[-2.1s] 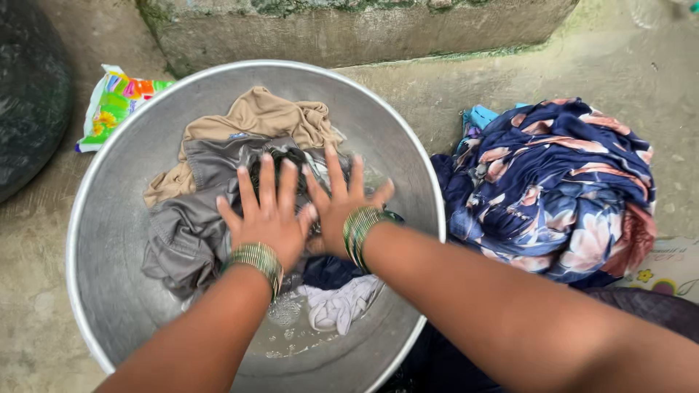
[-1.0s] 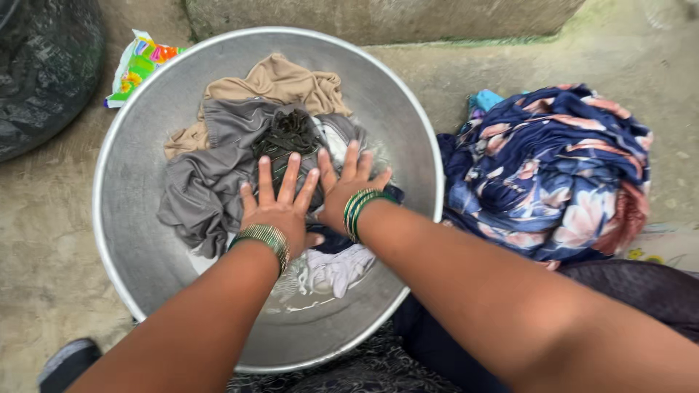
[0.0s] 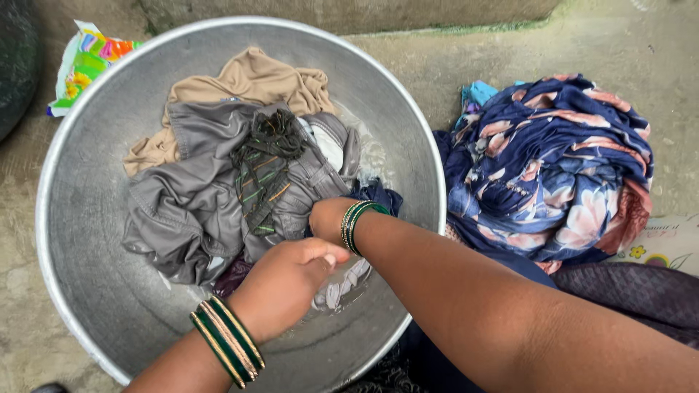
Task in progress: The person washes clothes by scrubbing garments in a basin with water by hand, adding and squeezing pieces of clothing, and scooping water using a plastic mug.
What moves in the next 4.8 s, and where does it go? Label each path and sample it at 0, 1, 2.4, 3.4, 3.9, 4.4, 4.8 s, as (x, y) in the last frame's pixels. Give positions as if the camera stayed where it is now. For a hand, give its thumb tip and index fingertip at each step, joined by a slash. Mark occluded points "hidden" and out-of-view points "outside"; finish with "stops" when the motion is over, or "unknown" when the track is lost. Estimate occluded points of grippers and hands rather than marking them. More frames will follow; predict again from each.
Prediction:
navy floral garment: (549, 171) (549, 171) (549, 171) outside hidden (279, 185) (246, 185)
left hand: (328, 263)/(342, 261) (298, 294)/(297, 301) (282, 219)/(251, 167) (494, 172)/(446, 46) outside (267, 302)/(269, 234) (274, 301)/(259, 248)
right hand: (315, 250)/(333, 244) (303, 253)/(327, 253) (352, 188)/(359, 192) unknown

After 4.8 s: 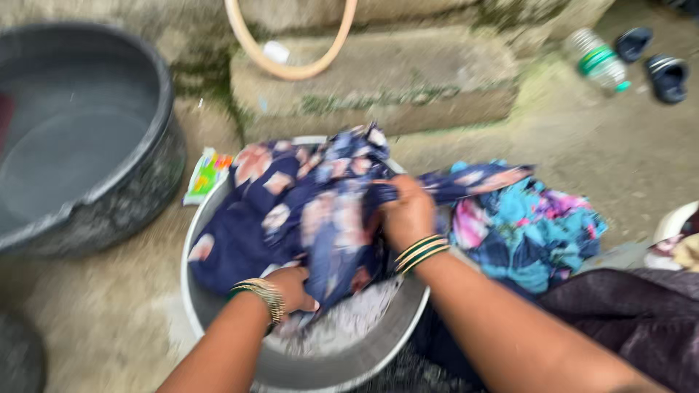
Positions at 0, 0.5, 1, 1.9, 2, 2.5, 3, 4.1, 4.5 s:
navy floral garment: (306, 218) (288, 205) (297, 181) (418, 199) stops
turquoise floral garment: (526, 231) (526, 231) (516, 203) (542, 142) (540, 96) (374, 252) (373, 250) (410, 144) (315, 225)
left hand: (312, 309)/(301, 277) (319, 224)/(319, 153) (341, 267)/(352, 224) (403, 187)/(385, 114) (442, 112)/(404, 34) (297, 234)/(299, 182) (345, 258)/(340, 232) (298, 159)/(303, 161) (288, 178)/(267, 155)
right hand: (388, 203)/(384, 187) (334, 236)/(334, 210) (475, 230)/(486, 182) (537, 126)/(544, 110) (503, 99)/(507, 78) (425, 252)/(440, 208) (461, 257)/(458, 220) (467, 141)/(479, 93) (327, 198)/(339, 147)

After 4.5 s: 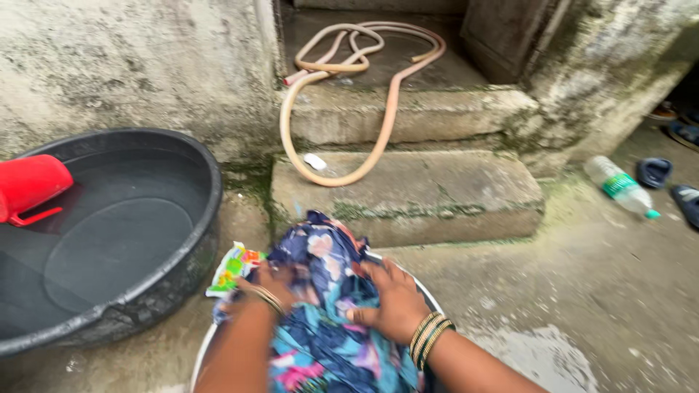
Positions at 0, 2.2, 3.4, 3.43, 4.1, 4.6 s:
round metal basin: (319, 338) (472, 268) (579, 274) stops
turquoise floral garment: (333, 349) (624, 312) stops
small white cloth: outside outside (366, 237) (379, 233) (534, 251) (534, 251)
blue rectangular scrub brush: hidden (326, 267) (326, 267) (326, 267) (280, 275) (304, 271)
left hand: (310, 282)/(292, 256) (363, 278)/(352, 267) (335, 234)/(340, 228) (347, 228)/(352, 222) (295, 284)/(271, 268) (314, 267)/(299, 252)
right hand: (348, 320)/(364, 263) (558, 276)/(567, 271) (536, 299)/(559, 281) (536, 296)/(562, 277) (542, 306)/(547, 299) (543, 306)/(549, 296)

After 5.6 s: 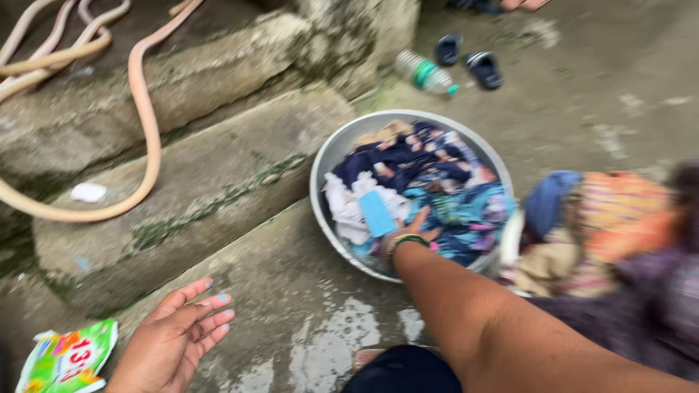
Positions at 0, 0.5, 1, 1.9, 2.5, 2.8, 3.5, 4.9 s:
purple patterned garment: (644, 306) (644, 306) (627, 319) (627, 110) (616, 376) (616, 376) (616, 376) (436, 200)
orange and beige striped cloth: (601, 229) (601, 229) (566, 213) (451, 57) (412, 169) (412, 169) hidden hidden
blue and navy garment: (549, 200) (549, 200) (549, 200) (549, 200) (549, 200) (613, 272) (438, 171) (394, 149)
left hand: (208, 300)/(215, 281) (592, 342)/(551, 235) (631, 328)/(590, 238) (450, 144)/(445, 114) (404, 316)/(399, 271) (391, 316)/(382, 263) (432, 228)/(396, 169) (404, 262)/(395, 255)
right hand: (383, 250)/(399, 225) (628, 223)/(658, 172) (624, 233)/(682, 224) (547, 158)/(558, 102) (526, 283)/(534, 190) (581, 266)/(618, 212) (475, 182)/(509, 117) (460, 189)/(461, 152)

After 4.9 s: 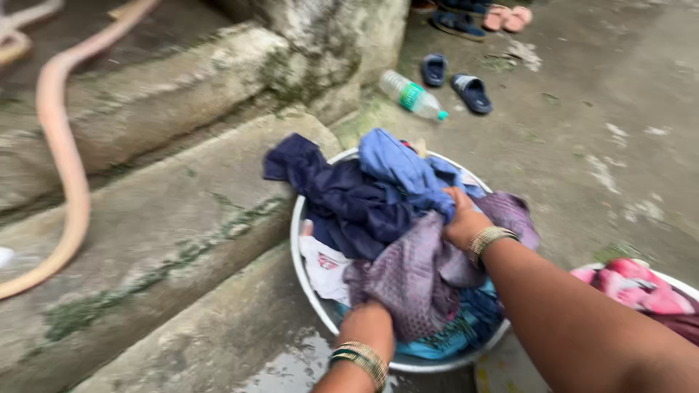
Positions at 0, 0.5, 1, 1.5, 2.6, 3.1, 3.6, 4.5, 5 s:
blue rectangular scrub brush: hidden hidden hidden (268, 387) outside outside stops
purple patterned garment: (421, 267) (427, 239) (415, 248) (386, 264) (407, 274) stops
green detergent packet: hidden hidden hidden outside outside outside (81, 324) (71, 193) (71, 193)
left hand: (381, 320)/(371, 309) (379, 222)/(388, 209) (368, 295)/(353, 280) (298, 363)/(281, 298) outside outside outside/(7, 388) (12, 353)/(4, 332) outside
right hand: (442, 235)/(443, 194) (444, 229)/(440, 192) (434, 232)/(436, 194) (430, 234)/(425, 199) outside outside (78, 313)/(85, 305) (108, 386)/(96, 340) outside

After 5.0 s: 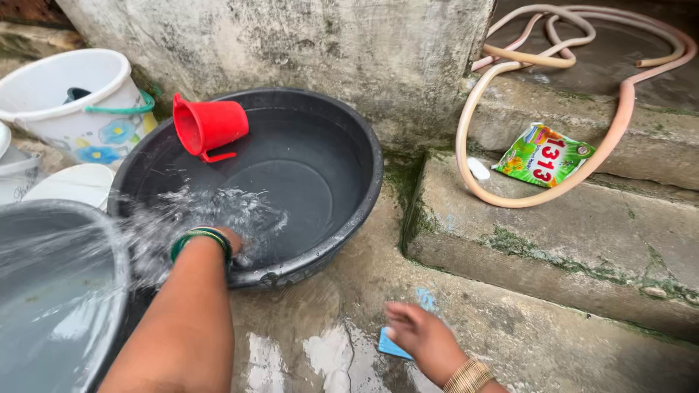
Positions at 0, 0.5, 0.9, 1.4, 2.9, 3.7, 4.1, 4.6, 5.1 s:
red plastic mug: (211, 126) (211, 126) (211, 126) (220, 153) outside outside outside outside outside
left hand: (263, 236)/(259, 239) (283, 193)/(279, 186) (269, 172)/(216, 130) (239, 182)/(236, 165) outside outside outside outside outside
right hand: (392, 333)/(392, 309) (358, 322)/(358, 317) outside outside/(332, 389) outside outside outside outside outside

